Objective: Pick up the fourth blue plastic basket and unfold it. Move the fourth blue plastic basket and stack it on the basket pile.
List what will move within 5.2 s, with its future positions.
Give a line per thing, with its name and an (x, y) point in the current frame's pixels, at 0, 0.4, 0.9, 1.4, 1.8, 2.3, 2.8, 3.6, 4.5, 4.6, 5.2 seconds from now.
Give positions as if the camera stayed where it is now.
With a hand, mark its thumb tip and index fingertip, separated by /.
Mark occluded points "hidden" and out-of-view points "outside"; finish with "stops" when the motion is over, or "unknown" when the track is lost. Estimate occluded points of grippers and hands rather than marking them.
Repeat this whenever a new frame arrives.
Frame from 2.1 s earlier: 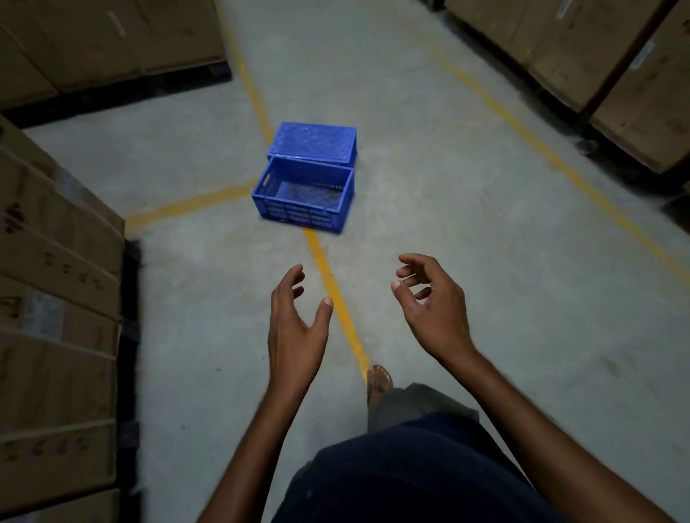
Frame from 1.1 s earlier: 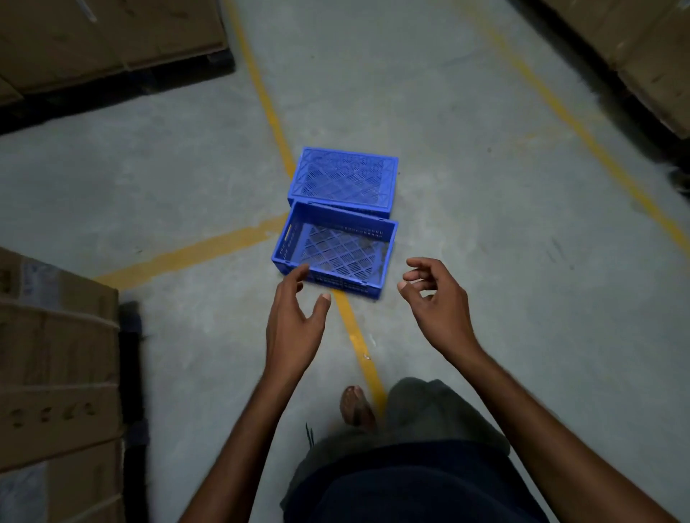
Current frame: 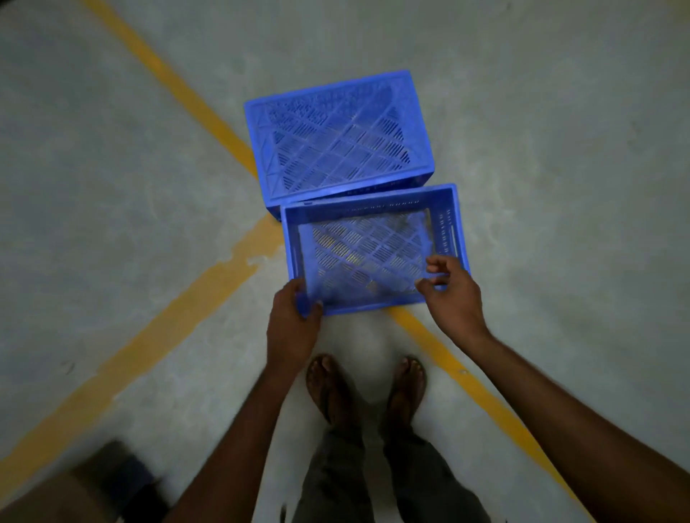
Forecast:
blue plastic basket with stained base: (373, 250) (373, 250) (375, 246) (369, 250) (368, 254) (383, 290) (465, 313) (617, 334) outside outside outside
left hand: (319, 307)/(302, 283) (296, 256)/(286, 257) (282, 238)/(299, 250) (287, 237)/(299, 249) (285, 237)/(297, 250) (258, 245)/(272, 270) (266, 186)/(282, 264) outside/(475, 179) unknown
right hand: (419, 282)/(425, 261) (387, 265)/(392, 253) (415, 243)/(426, 231) (461, 224)/(453, 232) (457, 220)/(450, 233) (541, 231)/(529, 263) outside outside unknown

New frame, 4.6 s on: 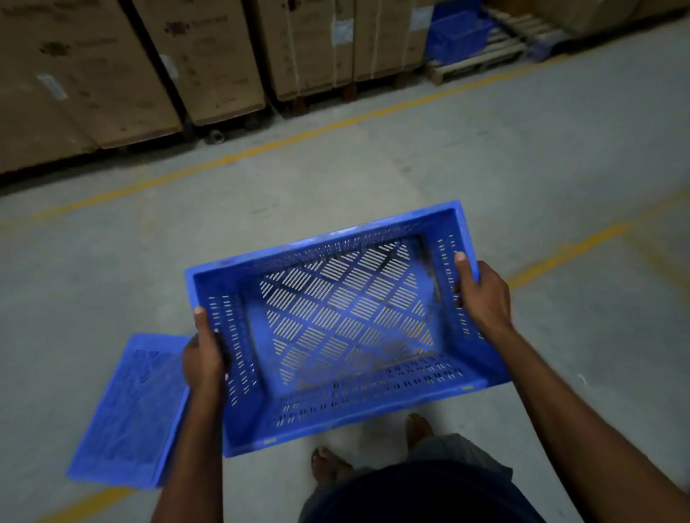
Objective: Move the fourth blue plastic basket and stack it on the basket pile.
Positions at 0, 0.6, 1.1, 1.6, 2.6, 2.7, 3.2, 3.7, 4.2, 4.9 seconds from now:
blue plastic basket with stained base: (343, 326) (552, 300) (653, 243) outside outside outside outside outside outside outside
left hand: (195, 308)/(224, 347) (436, 213)/(432, 248) (570, 146)/(555, 180) (681, 93)/(655, 130) outside outside outside outside outside outside
right hand: (464, 252)/(461, 284) outside/(680, 295) outside outside outside outside outside outside outside outside

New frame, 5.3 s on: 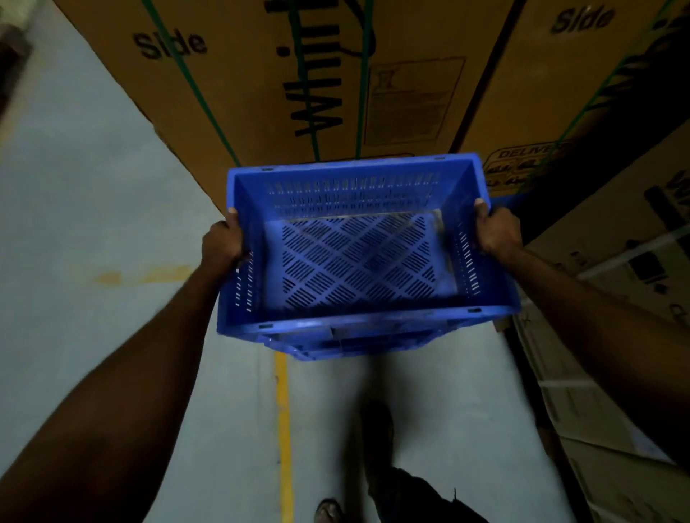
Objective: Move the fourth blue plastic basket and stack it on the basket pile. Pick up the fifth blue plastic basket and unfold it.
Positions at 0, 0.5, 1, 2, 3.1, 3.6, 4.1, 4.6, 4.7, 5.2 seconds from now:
blue plastic basket with stained base: (362, 250) (360, 238) (358, 234) (362, 245) (361, 252) (361, 249) (363, 255) stops
left hand: (232, 206)/(241, 236) (243, 199)/(249, 228) (252, 226)/(242, 243) (241, 315)/(242, 305) (246, 326)/(234, 306) (271, 328)/(255, 315) (254, 402)/(241, 370) outside outside outside
right hand: (481, 198)/(483, 221) (467, 187)/(472, 205) (441, 236)/(468, 215) (397, 312)/(388, 302) (380, 318)/(391, 304) (404, 310)/(413, 301) (431, 408)/(441, 379) outside outside outside

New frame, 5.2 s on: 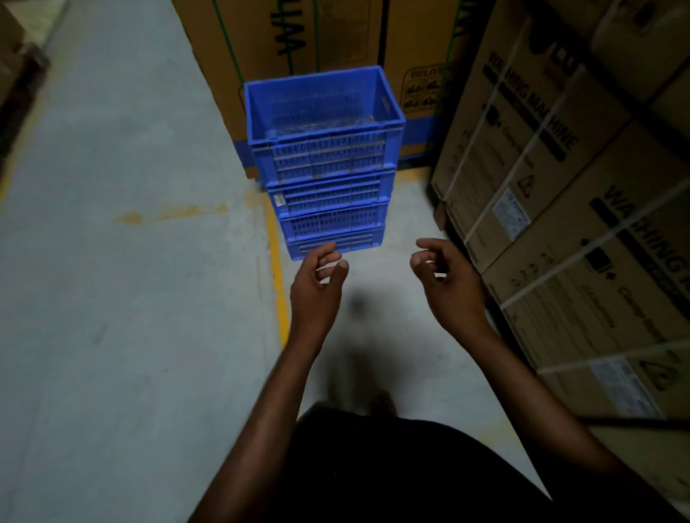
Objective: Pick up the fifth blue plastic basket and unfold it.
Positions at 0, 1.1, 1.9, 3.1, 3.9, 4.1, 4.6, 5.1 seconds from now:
left hand: (342, 267)/(336, 252) outside unknown
right hand: (418, 263)/(418, 249) outside unknown

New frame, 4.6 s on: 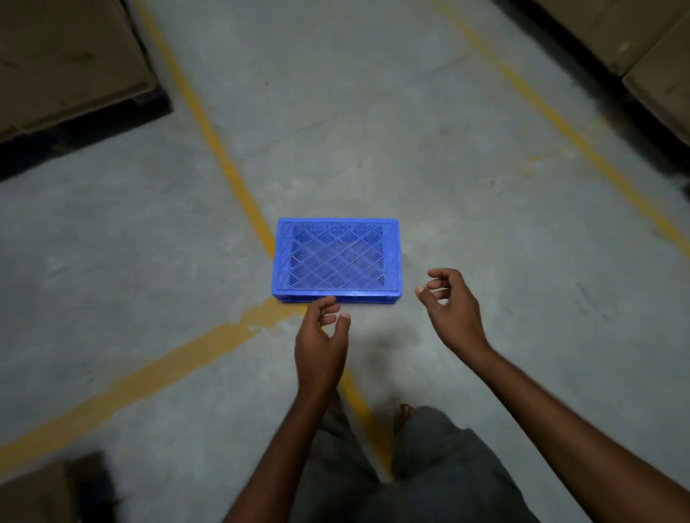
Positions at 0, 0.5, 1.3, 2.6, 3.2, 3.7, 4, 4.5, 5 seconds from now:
blue plastic basket: (337, 259) (337, 259) (330, 259) (310, 246) (275, 234) (278, 227) (277, 228) (297, 234) (327, 188)
left hand: (343, 312)/(337, 300) (346, 286)/(341, 277) (352, 296)/(345, 286) (297, 267)/(283, 265) (300, 258)/(290, 244) (304, 234)/(291, 230) (310, 231)/(297, 228) (308, 182)/(292, 188) (366, 122)/(341, 151)
right hand: (418, 286)/(429, 274) (406, 268)/(405, 264) (384, 276)/(381, 279) (350, 225)/(353, 232) (310, 230)/(312, 233) (333, 228)/(329, 235) (340, 230)/(337, 234) (370, 233)/(372, 233) (416, 262)/(423, 271)

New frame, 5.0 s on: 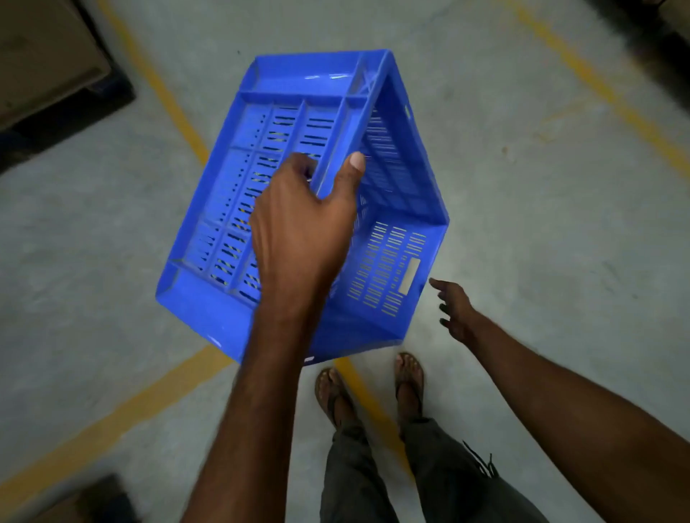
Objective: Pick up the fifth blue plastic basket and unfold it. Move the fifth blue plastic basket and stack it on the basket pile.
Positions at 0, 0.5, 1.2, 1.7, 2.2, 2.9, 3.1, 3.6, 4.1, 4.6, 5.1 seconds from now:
blue plastic basket: (313, 210) (321, 211) (369, 293) (406, 318) (434, 335) (445, 322) (458, 329) (537, 463) outside outside hidden
left hand: (355, 145)/(322, 184) outside/(233, 98) (202, 217)/(215, 254) (211, 238)/(236, 289) (242, 234)/(249, 305) (244, 217)/(267, 292) (237, 223)/(272, 298) (376, 241)/(356, 314) outside outside unknown
right hand: (428, 279)/(437, 285) (496, 245)/(466, 263) (551, 254)/(525, 279) (594, 232)/(562, 271) (622, 232)/(599, 292) (661, 216)/(608, 285) outside/(632, 301) outside outside unknown

